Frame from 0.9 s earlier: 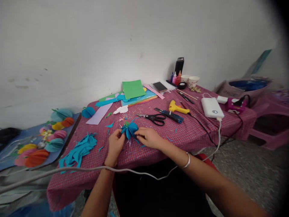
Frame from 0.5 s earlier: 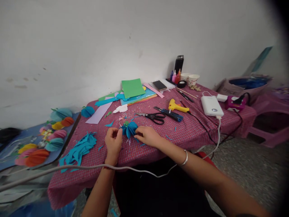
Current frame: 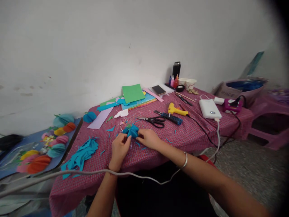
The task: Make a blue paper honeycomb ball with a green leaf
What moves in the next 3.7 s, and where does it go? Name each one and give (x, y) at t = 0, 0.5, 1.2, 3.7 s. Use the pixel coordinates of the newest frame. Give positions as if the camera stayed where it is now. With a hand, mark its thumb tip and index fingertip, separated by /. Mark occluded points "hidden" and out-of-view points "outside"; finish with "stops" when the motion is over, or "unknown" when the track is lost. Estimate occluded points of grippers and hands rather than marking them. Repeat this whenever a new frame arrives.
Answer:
left hand: (130, 137)/(129, 141) (126, 135)/(126, 139) (130, 137)/(128, 137) (123, 128)/(123, 125)
right hand: (136, 139)/(138, 138) (135, 137)/(135, 133) (133, 137)/(136, 135) unknown

